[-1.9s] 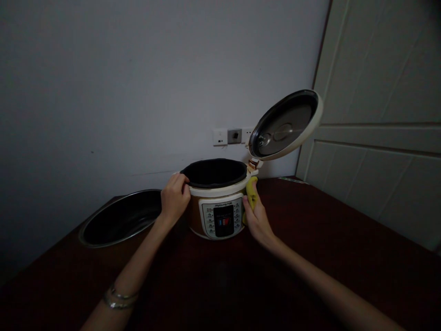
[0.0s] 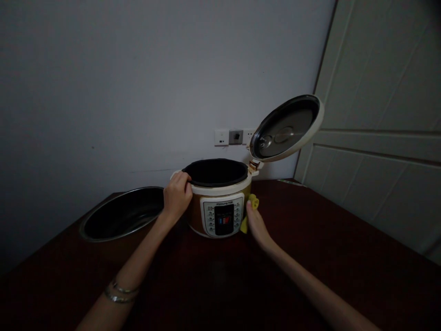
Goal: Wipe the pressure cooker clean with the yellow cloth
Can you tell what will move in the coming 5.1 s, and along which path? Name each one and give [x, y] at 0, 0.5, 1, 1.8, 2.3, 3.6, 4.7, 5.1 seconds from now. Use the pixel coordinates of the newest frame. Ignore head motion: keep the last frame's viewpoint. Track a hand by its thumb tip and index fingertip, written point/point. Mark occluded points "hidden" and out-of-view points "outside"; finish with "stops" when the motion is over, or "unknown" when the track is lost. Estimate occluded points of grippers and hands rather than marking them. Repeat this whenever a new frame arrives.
yellow cloth: [250, 208] [225, 218] [211, 233] [228, 235] [235, 248] [240, 214] [238, 254] [245, 209]
right hand: [247, 201]/[242, 195] [218, 239]/[220, 209] [209, 253]/[197, 232] [234, 239]/[217, 232] [240, 251]/[222, 245] [242, 228]/[235, 208] [246, 264]/[233, 254] [246, 214]/[238, 199]

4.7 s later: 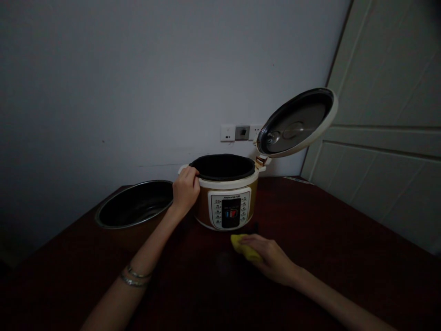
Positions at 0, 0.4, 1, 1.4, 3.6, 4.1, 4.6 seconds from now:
yellow cloth: [244, 246] [254, 202] [213, 230] [223, 255] [256, 196] hidden hidden
right hand: [252, 256]/[240, 246] [256, 206]/[247, 192] [216, 234]/[205, 225] [228, 260]/[214, 251] [252, 202]/[259, 188] unknown

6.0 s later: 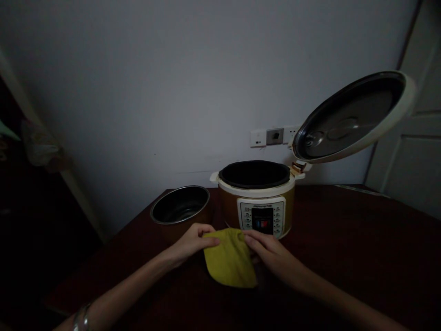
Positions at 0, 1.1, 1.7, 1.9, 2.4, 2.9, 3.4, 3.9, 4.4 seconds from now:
yellow cloth: [229, 258] [224, 201] [232, 198] [243, 200] [247, 206] [242, 205] [252, 207] [235, 202] [241, 205]
left hand: [221, 240]/[219, 241] [222, 201]/[217, 192] [231, 199]/[218, 188] [245, 204]/[230, 185] [246, 202]/[242, 183] [239, 194]/[238, 189] [248, 195]/[247, 194] [235, 192]/[232, 192] [238, 194]/[234, 195]
right hand: [243, 237]/[235, 241] [258, 260]/[252, 266] [289, 214]/[282, 203] [293, 198]/[287, 184] [279, 193]/[272, 185] [282, 192]/[275, 191] stops

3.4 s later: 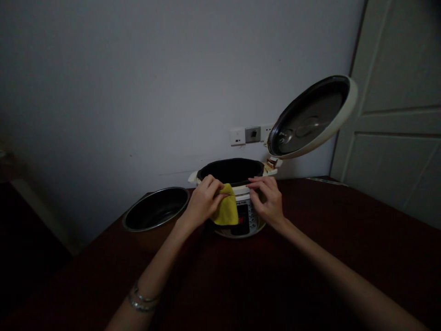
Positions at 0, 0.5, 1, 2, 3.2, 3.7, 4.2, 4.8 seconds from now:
yellow cloth: [226, 206] [210, 203] [216, 205] [211, 206] hidden hidden [233, 233] [259, 249]
left hand: [223, 194]/[221, 193] [210, 192]/[207, 192] [213, 194]/[209, 195] [207, 203]/[198, 193] unknown

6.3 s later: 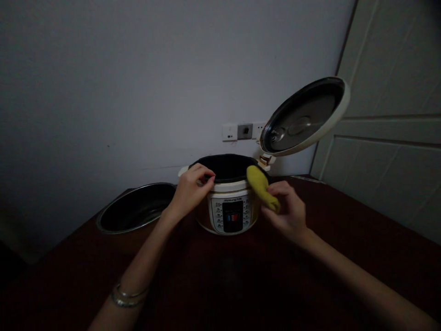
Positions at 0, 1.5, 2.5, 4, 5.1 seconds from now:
yellow cloth: [262, 188] [220, 191] [212, 195] [254, 220] [263, 203]
left hand: [212, 178]/[216, 178] [212, 177]/[213, 185] [203, 167]/[215, 181] [206, 169]/[216, 179] [206, 171]/[216, 179]
right hand: [263, 202]/[267, 197] [209, 203]/[205, 203] [206, 206]/[203, 206] [258, 219]/[256, 215] [261, 196]/[257, 200]

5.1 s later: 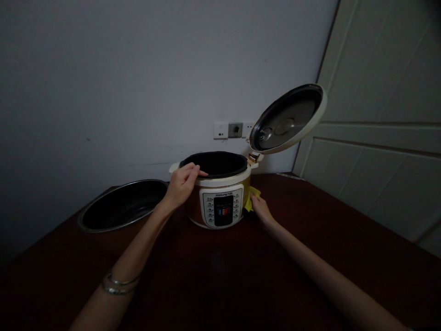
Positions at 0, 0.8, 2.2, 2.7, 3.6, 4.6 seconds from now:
yellow cloth: [252, 199] [245, 220] [226, 216] [189, 184] [167, 171] [171, 165]
left hand: [199, 166]/[208, 175] [199, 167]/[207, 175] [181, 160]/[191, 166] [151, 163]/[154, 163] [151, 165]/[155, 170] [159, 183]/[170, 180]
right hand: [250, 192]/[246, 196] [242, 215]/[241, 217] [224, 206]/[220, 204] [169, 197]/[154, 192] [176, 177]/[157, 171] [175, 165]/[174, 168]

